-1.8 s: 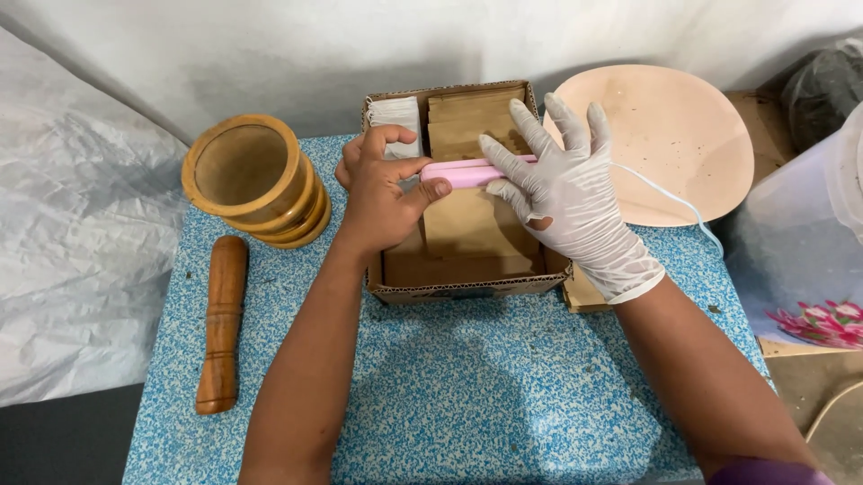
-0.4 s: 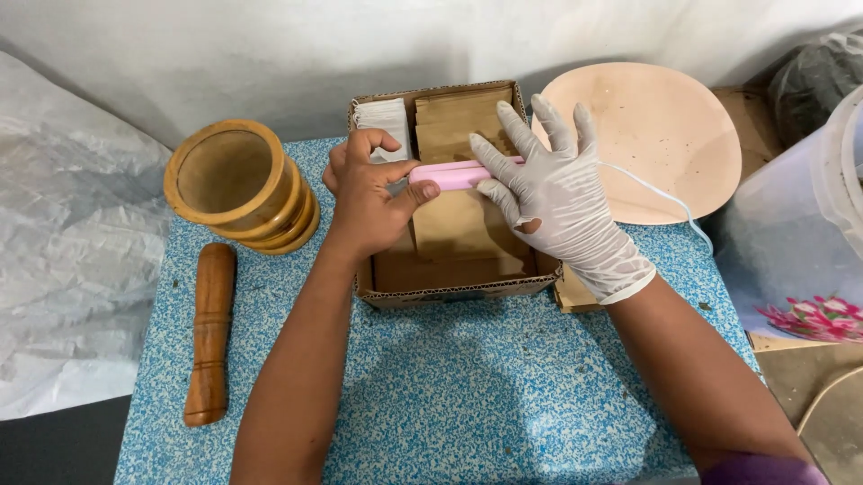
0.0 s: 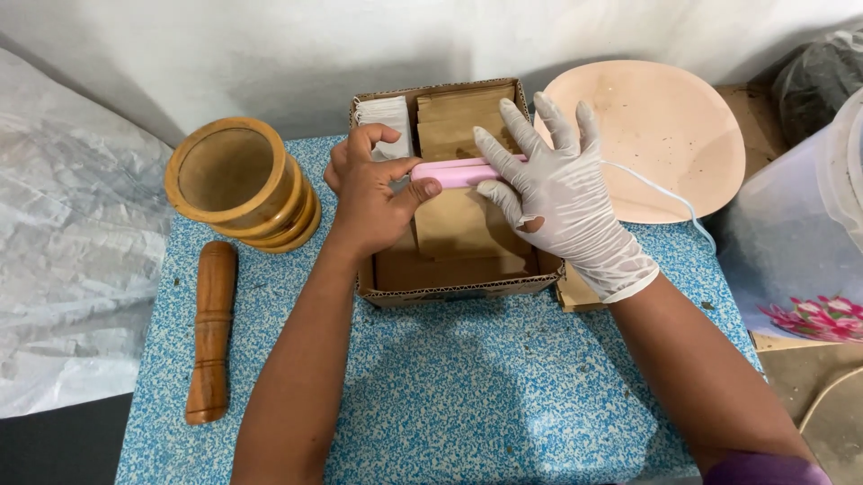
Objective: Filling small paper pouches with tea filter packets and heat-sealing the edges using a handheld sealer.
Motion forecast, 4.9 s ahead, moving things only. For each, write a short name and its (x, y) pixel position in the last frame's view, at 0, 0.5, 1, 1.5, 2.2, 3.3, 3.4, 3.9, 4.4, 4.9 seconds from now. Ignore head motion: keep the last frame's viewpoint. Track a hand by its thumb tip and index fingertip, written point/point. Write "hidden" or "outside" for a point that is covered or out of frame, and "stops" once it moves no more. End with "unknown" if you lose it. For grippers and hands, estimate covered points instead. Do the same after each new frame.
pink handheld heat sealer: (476, 171) (475, 170) (476, 173) (513, 158) (655, 191) (711, 279) (712, 281) (706, 280) (711, 273) (716, 272)
brown paper pouch: (456, 221) (456, 220) (459, 222) (487, 227) stops
left hand: (440, 182)/(427, 167) (441, 182)/(427, 164) (446, 188)/(436, 168) (454, 197)/(436, 132) (595, 190)/(608, 126) (699, 232)/(686, 241) (697, 233)/(686, 241) (691, 229)/(688, 234) (668, 238)/(696, 216) (543, 202)/(553, 149)
right hand: (474, 189)/(473, 133) (480, 183)/(471, 137) (493, 179)/(492, 152) (526, 174)/(526, 133) (643, 219)/(673, 170) (677, 299)/(727, 274) (677, 300)/(725, 275) (671, 302)/(714, 280) (676, 287)/(726, 259) (575, 213)/(602, 165)

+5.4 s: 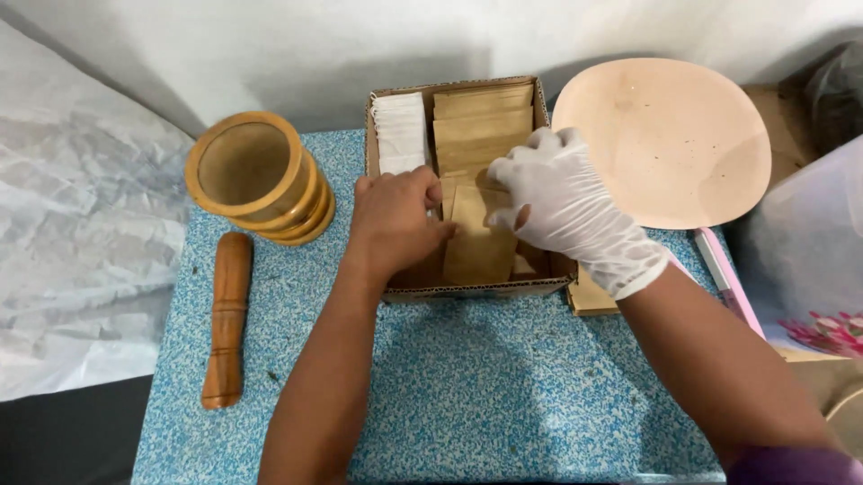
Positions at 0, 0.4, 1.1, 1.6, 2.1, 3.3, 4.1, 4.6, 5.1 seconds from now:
brown paper pouch: (479, 236) (474, 238) (477, 211) (500, 214) (474, 226) (485, 240) stops
stack of brown paper pouches: (480, 140) (480, 140) (480, 140) (480, 140) (480, 140) (480, 140) (478, 163) stops
left hand: (462, 231)/(435, 204) (451, 239)/(438, 205) (462, 231)/(438, 173) (473, 227)/(467, 203) (465, 247)/(459, 209) (454, 226)/(428, 163) (459, 239)/(446, 173) (462, 251)/(439, 167) (459, 253)/(437, 160)
right hand: (499, 220)/(501, 190) (493, 203)/(492, 175) (481, 186)/(474, 159) (534, 209)/(518, 148) (498, 250)/(499, 222) (510, 229)/(500, 158) (508, 233)/(508, 186) (510, 251)/(500, 150) (506, 230)/(513, 176)

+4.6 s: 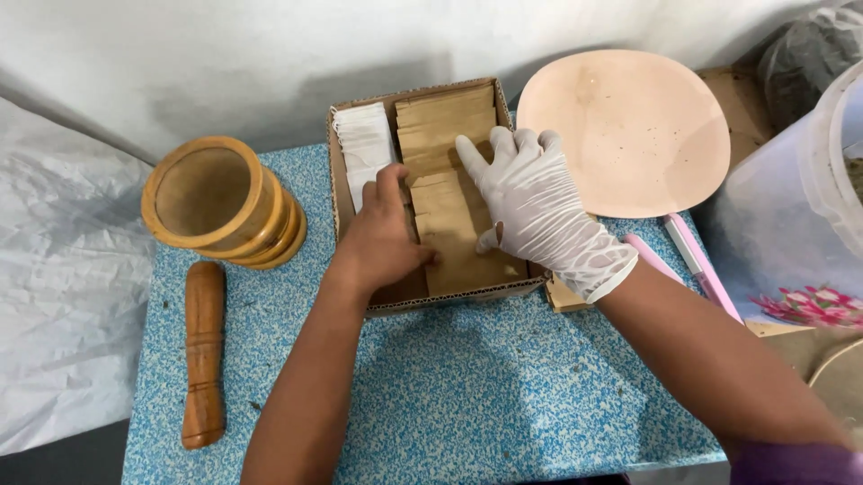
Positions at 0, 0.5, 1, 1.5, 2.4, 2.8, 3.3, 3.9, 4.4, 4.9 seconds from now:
brown paper pouch: (461, 253) (460, 247) (449, 220) (452, 222) (458, 223) (458, 223) (457, 235) (449, 224) (447, 219) (495, 252)
stack of brown paper pouches: (442, 164) (442, 159) (444, 151) (444, 153) (450, 153) (448, 151) (444, 151) (424, 141) (418, 147) (442, 146)
left hand: (436, 255)/(406, 172) (433, 257)/(402, 165) (422, 233)/(405, 168) (427, 233)/(421, 187) (425, 240)/(410, 188) (428, 237)/(410, 185) (426, 219)/(399, 169) (367, 177)/(370, 169) (355, 157)/(350, 164) (318, 131)/(324, 139)
right hand: (486, 250)/(466, 149) (479, 230)/(481, 175) (483, 220)/(488, 183) (480, 230)/(494, 185) (488, 225)/(502, 185) (488, 226)/(492, 175) (472, 221)/(477, 180) (418, 198)/(425, 167) (404, 184)/(415, 153) (397, 171)/(371, 89)

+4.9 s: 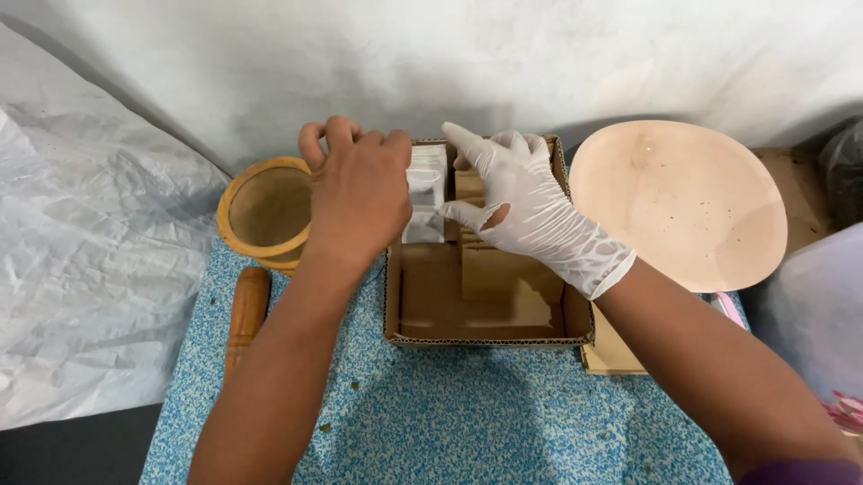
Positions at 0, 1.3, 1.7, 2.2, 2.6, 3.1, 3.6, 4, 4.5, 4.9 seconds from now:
pink handheld heat sealer: (728, 310) (728, 310) (728, 310) (728, 310) (735, 340) (742, 372) (750, 372) (619, 272) (540, 232) (549, 237)
white tea filter packet: (423, 216) (502, 277) (501, 277) (504, 279) (494, 275) stops
left hand: (389, 170)/(393, 177) (491, 271)/(493, 249) (486, 269)/(484, 251) (499, 262)/(495, 250) (657, 308)/(678, 269) (713, 376)/(751, 354) (719, 348)/(765, 329) (583, 292)/(613, 231) (464, 286)/(447, 253) (478, 270)/(472, 259)
right hand: (454, 215)/(443, 139) (540, 258)/(522, 217) (531, 258)/(517, 216) (539, 261)/(526, 222) (683, 310)/(696, 264) (720, 406)/(774, 367) (728, 405)/(778, 358) (611, 306)/(637, 236) (545, 264)/(530, 197) (572, 249)/(539, 214)

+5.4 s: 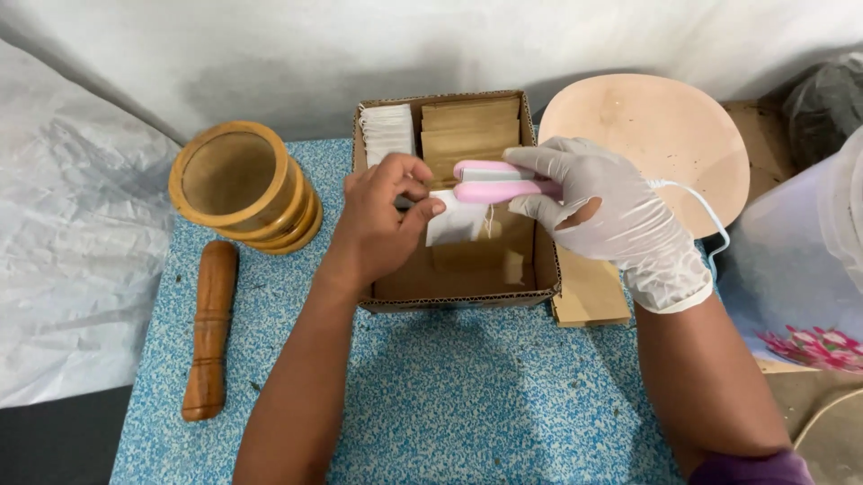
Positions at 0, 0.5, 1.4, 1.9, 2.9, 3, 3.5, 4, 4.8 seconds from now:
pink handheld heat sealer: (512, 182) (499, 190) (497, 193) (490, 188) (481, 190) (482, 192) (481, 190) (481, 190) (461, 196)
left hand: (440, 205)/(427, 187) (448, 205)/(407, 185) (450, 211)/(417, 185) (446, 210)/(414, 185) (449, 207)/(433, 176) (448, 207)/(432, 177) (449, 209)/(434, 178) (451, 210)/(435, 179) (445, 199)/(435, 192)
right hand: (516, 203)/(509, 157) (504, 197)/(494, 171) (496, 202)/(488, 167) (492, 201)/(484, 166) (481, 208)/(476, 170) (483, 206)/(476, 170) (486, 204)/(476, 170) (487, 203)/(478, 169) (469, 209)/(464, 180)

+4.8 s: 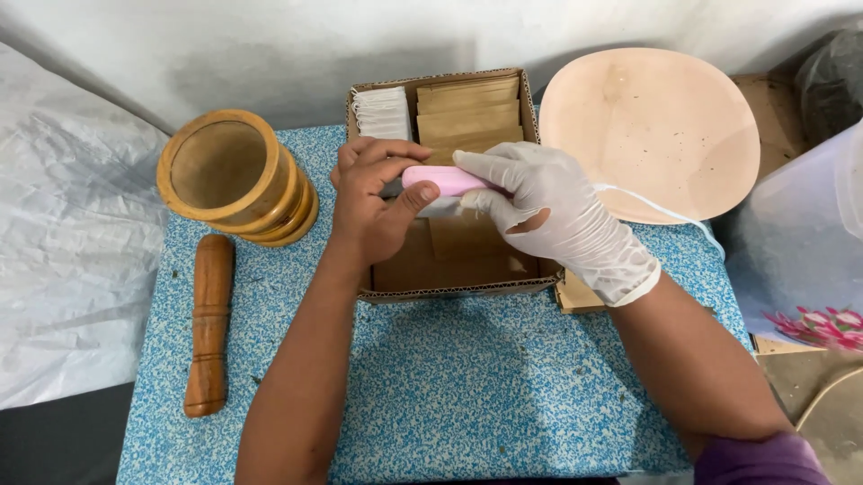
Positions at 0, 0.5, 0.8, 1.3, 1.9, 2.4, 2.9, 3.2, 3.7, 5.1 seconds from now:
left hand: (442, 184)/(432, 177) (434, 187)/(428, 179) (435, 185)/(426, 177) (430, 178)/(425, 177) (431, 180)/(424, 182) (432, 180)/(424, 185) (430, 179)/(423, 184) (429, 178)/(424, 182) (431, 180)/(425, 182) (432, 181)/(419, 191)
right hand: (468, 194)/(461, 163) (457, 191)/(446, 131) (453, 190)/(445, 126) (460, 190)/(456, 135) stops

